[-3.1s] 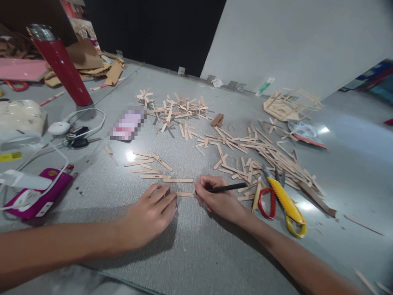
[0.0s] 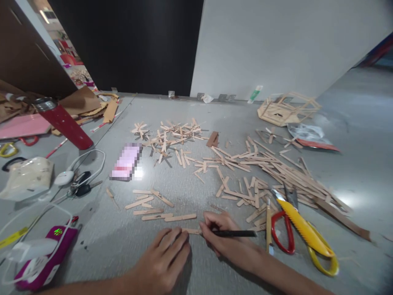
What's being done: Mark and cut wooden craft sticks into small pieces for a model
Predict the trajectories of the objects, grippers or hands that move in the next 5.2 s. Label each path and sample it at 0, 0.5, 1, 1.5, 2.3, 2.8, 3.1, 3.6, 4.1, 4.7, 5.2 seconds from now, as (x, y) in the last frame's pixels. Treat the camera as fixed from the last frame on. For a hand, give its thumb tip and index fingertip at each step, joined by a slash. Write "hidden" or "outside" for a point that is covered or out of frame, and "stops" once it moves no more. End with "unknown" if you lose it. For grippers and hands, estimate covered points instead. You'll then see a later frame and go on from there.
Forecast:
black pen: (229, 234) (230, 234) (227, 229) (227, 224) (223, 224) (226, 220) (229, 223) (228, 223) (225, 228) stops

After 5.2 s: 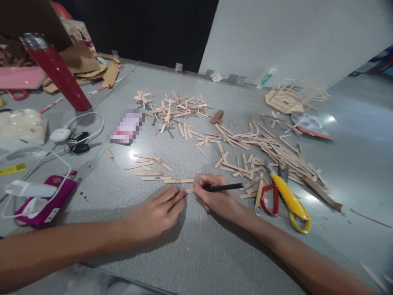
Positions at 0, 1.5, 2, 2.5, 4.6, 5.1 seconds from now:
black pen: (219, 188) (218, 187) (219, 186) (221, 184) (209, 173) (209, 173)
wooden craft stick: (189, 191) (189, 191) (189, 191) (189, 191) (216, 208) (212, 209)
slim craft knife: (259, 196) (259, 196) (259, 196) (259, 196) hidden (247, 197)
left hand: (176, 211)/(186, 199) (175, 212)/(187, 200) (175, 211)/(186, 199) (175, 212)/(186, 200) (203, 195)/(202, 204) (205, 194)/(200, 201)

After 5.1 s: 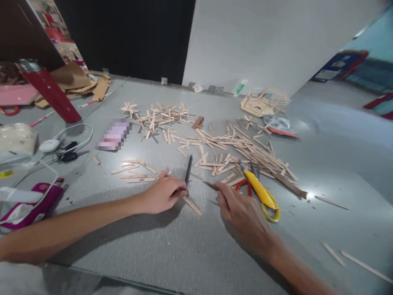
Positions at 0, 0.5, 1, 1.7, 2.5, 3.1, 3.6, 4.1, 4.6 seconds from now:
wooden craft stick: (192, 206) (192, 198) stops
slim craft knife: (218, 190) (202, 203) (202, 203) (200, 202) (200, 201) (202, 201) (201, 200) (201, 201) (203, 203)
right hand: (220, 192)/(212, 189) (214, 206)/(196, 195) (212, 205)/(196, 196) (214, 204)/(198, 195) (211, 203)/(197, 196) (215, 203)/(201, 193) (214, 202)/(205, 205) (213, 204)/(205, 208) (215, 206)/(206, 206)

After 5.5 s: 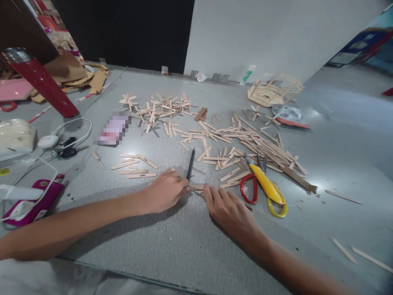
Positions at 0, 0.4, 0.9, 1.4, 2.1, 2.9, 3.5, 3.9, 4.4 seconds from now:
left hand: (188, 186)/(181, 194) (187, 183)/(177, 194) (188, 184)/(176, 193) (188, 185)/(176, 193) (187, 182)/(182, 191) (185, 175)/(178, 189) (187, 182)/(178, 194) stops
right hand: (215, 194)/(208, 191) (216, 195)/(210, 199) (218, 195)/(211, 201) (219, 195)/(212, 201) (218, 191)/(211, 195) (215, 191)/(215, 198) (214, 192)/(204, 194) (215, 193)/(206, 196) (215, 193)/(207, 197)

